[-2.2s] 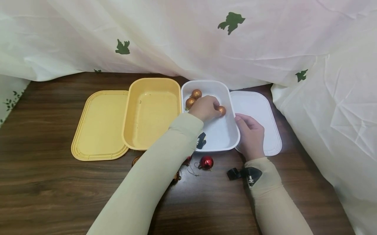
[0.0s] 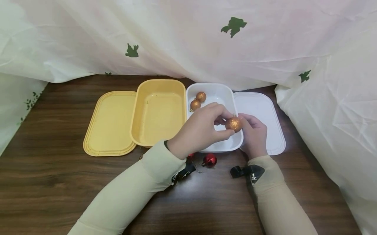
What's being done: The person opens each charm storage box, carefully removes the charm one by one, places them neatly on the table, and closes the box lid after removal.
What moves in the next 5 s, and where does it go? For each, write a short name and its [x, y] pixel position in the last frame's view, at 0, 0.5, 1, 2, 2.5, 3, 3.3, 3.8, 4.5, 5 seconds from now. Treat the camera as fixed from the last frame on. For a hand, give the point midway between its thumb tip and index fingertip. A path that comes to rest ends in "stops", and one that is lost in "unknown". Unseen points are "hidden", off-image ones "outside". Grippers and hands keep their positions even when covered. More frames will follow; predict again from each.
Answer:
orange glitter bauble: [234, 125] [233, 142] [217, 160] [217, 209] stops
left hand: [236, 127] [235, 146] [221, 164] [200, 169] [200, 163] [202, 149] [203, 139] [207, 123] [215, 105] [217, 96]

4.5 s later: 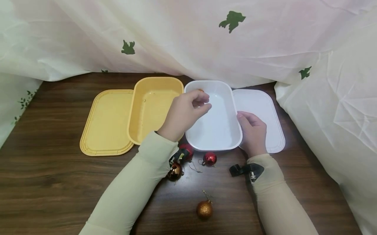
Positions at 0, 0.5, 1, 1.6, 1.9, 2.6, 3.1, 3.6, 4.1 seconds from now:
orange glitter bauble: hidden hidden hidden hidden hidden [207, 117] [210, 114] [219, 110] [215, 113]
left hand: [213, 102] [216, 94] [214, 87] [209, 88] [211, 92] [216, 105] [219, 106] [228, 104] [226, 109]

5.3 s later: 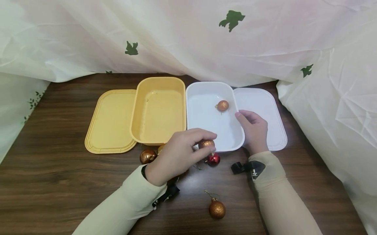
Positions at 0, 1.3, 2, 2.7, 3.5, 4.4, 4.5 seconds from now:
orange glitter bauble: [207, 146] [203, 174] hidden hidden [204, 185] stops
left hand: [219, 143] [213, 179] [215, 178] [214, 178] [213, 177] [225, 129] [228, 122]

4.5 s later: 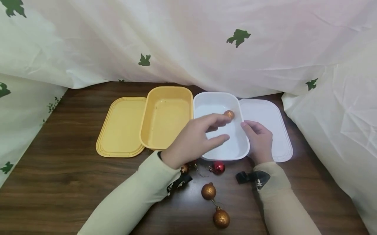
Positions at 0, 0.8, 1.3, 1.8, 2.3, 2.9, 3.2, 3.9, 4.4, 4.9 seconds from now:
orange glitter bauble: [229, 115] hidden hidden hidden [230, 113] [228, 118] [228, 120] [232, 114] [236, 115] [249, 125]
left hand: [234, 129] [239, 105] [240, 104] [238, 106] [237, 109] [235, 112] [234, 116] [239, 111] [243, 112] [257, 121]

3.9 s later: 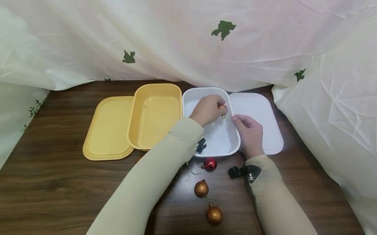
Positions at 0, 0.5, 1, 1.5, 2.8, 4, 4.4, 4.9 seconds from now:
orange glitter bauble: [222, 110] [225, 110] [237, 120] [246, 140] [220, 193] [212, 190] [210, 188] [204, 185]
left hand: [228, 106] [232, 107] [245, 116] [256, 140] [228, 198] [219, 195] [218, 191] [217, 188]

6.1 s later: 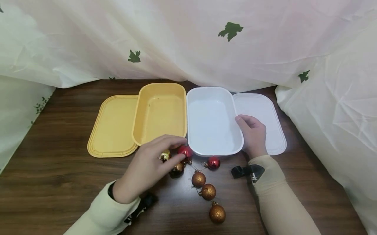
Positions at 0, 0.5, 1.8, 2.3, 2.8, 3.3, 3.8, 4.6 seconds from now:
yellow box lid: [114, 126] [114, 126] [114, 126] [114, 126] [111, 127] [108, 127] [102, 122] [100, 116]
left hand: [187, 150] [138, 118] [90, 126] [91, 129] [90, 128] [89, 126] [85, 119] [90, 111]
right hand: [241, 117] [241, 117] [244, 111] [216, 118] [173, 130] [148, 136] [126, 137] [92, 133]

